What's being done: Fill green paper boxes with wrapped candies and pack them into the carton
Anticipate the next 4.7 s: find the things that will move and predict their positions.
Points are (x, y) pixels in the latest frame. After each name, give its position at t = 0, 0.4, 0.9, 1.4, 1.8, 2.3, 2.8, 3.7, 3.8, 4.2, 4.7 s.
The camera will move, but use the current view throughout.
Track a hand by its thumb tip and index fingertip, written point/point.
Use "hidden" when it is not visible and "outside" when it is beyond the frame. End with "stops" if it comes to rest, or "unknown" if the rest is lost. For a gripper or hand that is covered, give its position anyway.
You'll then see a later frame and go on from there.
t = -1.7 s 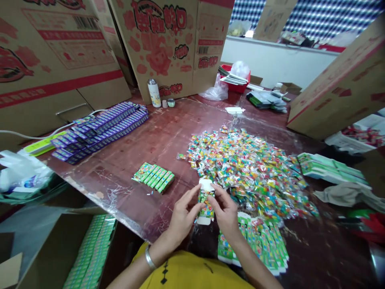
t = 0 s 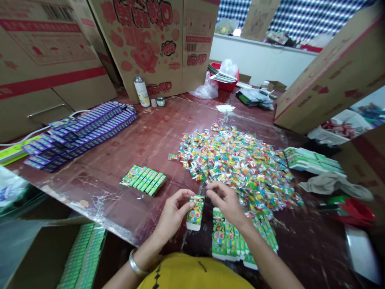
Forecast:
green paper box: (196, 212) (197, 195) (201, 198) (202, 202) (202, 206) (200, 208) (195, 205) (159, 184) stops
green paper box: hidden hidden hidden hidden hidden hidden hidden (219, 233) (219, 233) (220, 230) (216, 209)
wrapped candy: hidden (233, 182) (220, 189) hidden hidden hidden hidden hidden hidden hidden hidden
left hand: (195, 203)/(194, 197) (194, 203)/(189, 190) (197, 207)/(195, 202) (204, 206)/(200, 193) (205, 210)/(202, 197) (200, 210)/(195, 195) (196, 204)/(193, 192) (177, 190)/(178, 179) (187, 196)/(188, 187) (221, 254)/(216, 218) (217, 227)/(213, 199)
right hand: (210, 191)/(209, 191) (235, 179)/(235, 182) (226, 190)/(226, 195) (214, 190)/(208, 190) (207, 198)/(207, 201) (202, 196)/(206, 196) (195, 222)/(195, 190) (225, 178)/(226, 182) (225, 178)/(226, 183) (221, 209)/(220, 207) (219, 193)/(223, 200)

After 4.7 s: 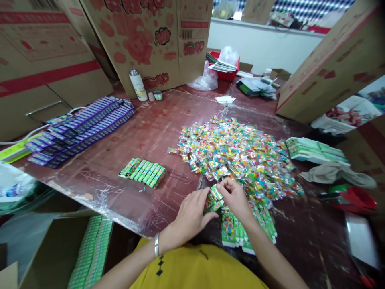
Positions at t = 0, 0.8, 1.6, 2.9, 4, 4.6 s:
green paper box: (214, 199) (195, 190) (197, 196) (194, 196) (197, 189) (198, 196)
wrapped candy: hidden hidden hidden (220, 173) (201, 177) hidden
left hand: (215, 216)/(211, 190) (196, 191)/(200, 187) (196, 194)/(194, 184) (188, 189)/(182, 187) (196, 193)/(198, 182) (198, 195)/(192, 182)
right hand: (217, 184)/(221, 191) (202, 192)/(204, 189) (203, 183)/(204, 184) (222, 177)/(216, 171) (204, 176)/(203, 179) (200, 182)/(204, 179)

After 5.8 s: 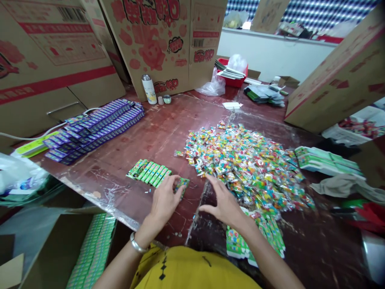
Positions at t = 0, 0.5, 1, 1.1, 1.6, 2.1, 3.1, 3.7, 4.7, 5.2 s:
green paper box: (181, 186) (168, 181) stops
green paper box: (233, 242) (234, 230) (228, 209) (226, 203) (217, 210) (209, 199) (206, 207) (203, 207) (206, 189) (204, 190)
left hand: (184, 186)/(182, 180) (227, 242)/(225, 204) (231, 231)/(225, 199) (223, 218)/(222, 194) (218, 218)/(225, 203) (209, 198)/(209, 196) (203, 202)/(200, 190) (201, 202)/(205, 190) (205, 202)/(205, 192) (205, 196)/(199, 177)
right hand: (202, 206)/(206, 176) (234, 216)/(233, 207) (234, 196)/(238, 203) (231, 192)/(234, 199) (219, 211)/(221, 207) (214, 197)/(218, 204) (209, 192)/(213, 192) (209, 192)/(209, 198) (220, 173)/(220, 177) (214, 185)/(210, 178)

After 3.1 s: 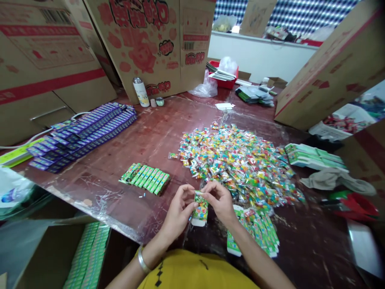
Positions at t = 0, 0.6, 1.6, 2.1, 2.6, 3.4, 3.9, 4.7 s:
green paper box: (200, 208) (198, 208) (200, 190) (198, 191) (201, 199) (199, 203) (194, 197) (166, 185)
left hand: (197, 203)/(195, 191) (196, 203)/(199, 191) (200, 203)/(199, 193) (199, 197)/(192, 178) (201, 202)/(200, 190) (198, 203)/(196, 185) (193, 195)/(190, 189) (246, 266)/(260, 255)
right hand: (203, 193)/(207, 193) (203, 193)/(203, 199) (213, 174)/(213, 177) (207, 185)/(203, 179) (204, 190)/(204, 193) (201, 186)/(203, 192) (192, 212)/(194, 183) (267, 230)/(270, 230)

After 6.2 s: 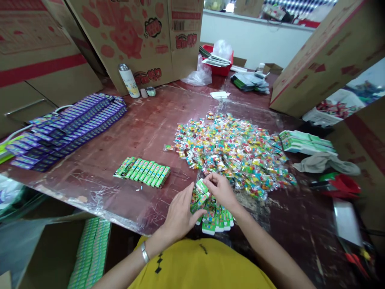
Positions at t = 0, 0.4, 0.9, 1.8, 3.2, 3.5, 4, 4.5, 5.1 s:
green paper box: (200, 195) (199, 194) (195, 190) (195, 199) (192, 183) (198, 183) (197, 182) (198, 190) (197, 193)
wrapped candy: hidden hidden hidden hidden (229, 161) (212, 169) hidden hidden hidden
left hand: (203, 210)/(195, 184) (202, 198)/(207, 184) (197, 188)/(198, 187) (194, 191)/(190, 182) (192, 191)/(189, 182) (196, 194)/(198, 185) (200, 191)/(194, 171) (200, 194)/(199, 183) (196, 195)/(192, 180)
right hand: (204, 179)/(207, 185) (203, 199)/(201, 189) (201, 189)/(206, 196) (198, 184)/(202, 184) (229, 162)/(227, 162) (218, 168)/(216, 170) (206, 179)/(203, 171) (203, 182)/(204, 182) (198, 177)/(202, 181)

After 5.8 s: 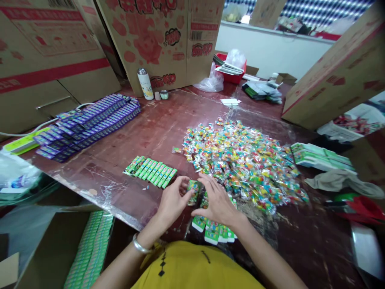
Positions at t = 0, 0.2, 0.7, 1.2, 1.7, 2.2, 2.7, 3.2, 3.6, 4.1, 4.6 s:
green paper box: (193, 192) (176, 177) (173, 179) stops
green paper box: (200, 219) (200, 219) (206, 212) (214, 197) (207, 195) (211, 195) (210, 204) (208, 205) (206, 204) (206, 205) (202, 203)
left hand: (193, 190)/(191, 180) (177, 180)/(177, 173) (202, 218)/(201, 190) (211, 204)/(212, 185) (205, 195)/(209, 191) (203, 196)/(200, 179) (203, 199)/(205, 188) (204, 200)/(200, 189) (202, 200)/(205, 186) (203, 201)/(205, 185) (201, 199)/(203, 185)
right hand: (195, 211)/(198, 179) (217, 192)/(215, 183) (210, 195)/(214, 196) (219, 191)/(212, 183) (214, 194)/(215, 184) (212, 190)/(214, 179) (211, 189)/(214, 191) (207, 186)/(211, 189) (209, 187)/(212, 194) (208, 186)/(212, 192) (205, 196)/(206, 193)

